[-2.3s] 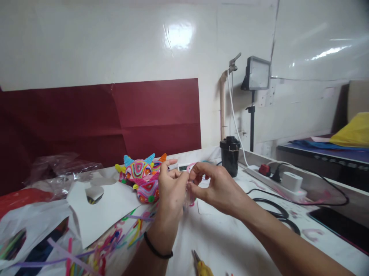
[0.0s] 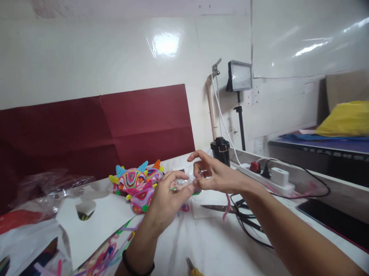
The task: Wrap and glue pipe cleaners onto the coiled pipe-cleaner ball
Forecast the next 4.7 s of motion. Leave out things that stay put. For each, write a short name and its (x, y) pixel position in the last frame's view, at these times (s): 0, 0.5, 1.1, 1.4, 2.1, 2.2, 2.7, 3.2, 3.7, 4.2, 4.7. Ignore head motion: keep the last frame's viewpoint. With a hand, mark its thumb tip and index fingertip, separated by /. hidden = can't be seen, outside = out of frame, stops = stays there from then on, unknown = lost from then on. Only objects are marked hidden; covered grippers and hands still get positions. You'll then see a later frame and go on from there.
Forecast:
left hand: (190, 183)/(190, 178) (189, 186)/(189, 182) (189, 185)/(187, 187) (190, 185)/(189, 187) (186, 189)/(184, 188) (186, 189)/(184, 189) (187, 190)/(184, 191) (187, 191)/(183, 191) (188, 191)/(183, 192) (189, 192)/(184, 193) (191, 193)/(185, 193)

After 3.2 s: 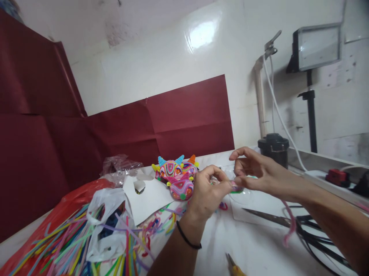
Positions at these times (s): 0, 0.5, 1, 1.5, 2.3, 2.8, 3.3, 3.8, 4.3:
right hand: (233, 180)/(233, 163) (232, 179)/(232, 163) (232, 182)/(233, 163) (234, 183)/(233, 164) (234, 183)/(234, 165) (233, 184)/(235, 169) (234, 186)/(236, 172) (234, 185)/(235, 172) (233, 185)/(238, 180)

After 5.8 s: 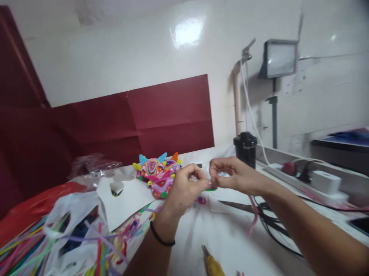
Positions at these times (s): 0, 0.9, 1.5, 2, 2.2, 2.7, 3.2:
left hand: (209, 182)/(206, 181) (210, 181)/(205, 181) (208, 178)/(201, 179) (205, 176)/(197, 177) (205, 175)/(197, 176) (202, 171)/(197, 172) (204, 170)/(204, 167)
right hand: (213, 183)/(218, 182) (212, 182)/(214, 178) (211, 181)/(212, 173) (213, 177)/(211, 171) (214, 177)/(212, 171) stops

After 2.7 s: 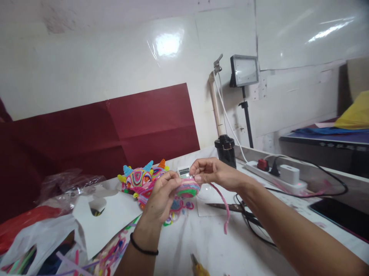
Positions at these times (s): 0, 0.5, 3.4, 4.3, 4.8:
coiled multicolour pipe-cleaner ball with pink tail: (188, 188) (188, 188) (172, 180) (178, 179) (180, 180)
yellow hot glue gun: (200, 270) (200, 270) (211, 270) (190, 237) (192, 235)
left hand: (182, 179)/(178, 181) (184, 178)/(185, 174) (161, 172)/(157, 168) (163, 170)/(157, 164) (169, 170)/(160, 165)
right hand: (193, 181)/(192, 176) (194, 181)/(193, 177) outside/(212, 254) (199, 249)/(188, 224) (204, 246)/(191, 223)

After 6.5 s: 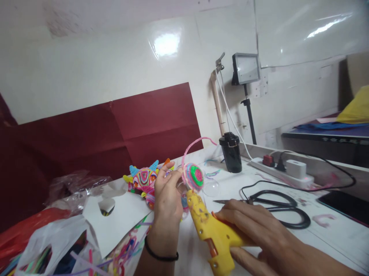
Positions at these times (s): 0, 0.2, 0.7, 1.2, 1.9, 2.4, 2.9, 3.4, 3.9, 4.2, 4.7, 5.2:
yellow hot glue gun: (213, 232) (213, 232) (212, 233) (211, 233) (211, 232) (212, 229) (216, 207) (242, 242) (225, 269) stops
right hand: (235, 244)/(221, 221) (235, 242)/(222, 221) (235, 243)/(221, 225) (234, 242)/(219, 225) (233, 239)/(220, 226) (233, 236)/(218, 220) (230, 213)/(220, 195) (253, 248)/(247, 238) unknown

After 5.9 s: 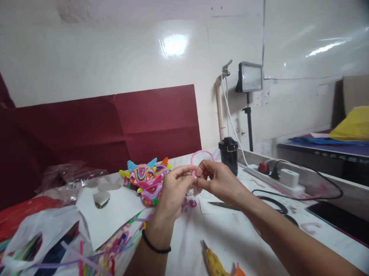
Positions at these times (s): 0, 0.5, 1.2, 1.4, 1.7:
left hand: (196, 177)/(197, 167) (198, 183)/(197, 167) stops

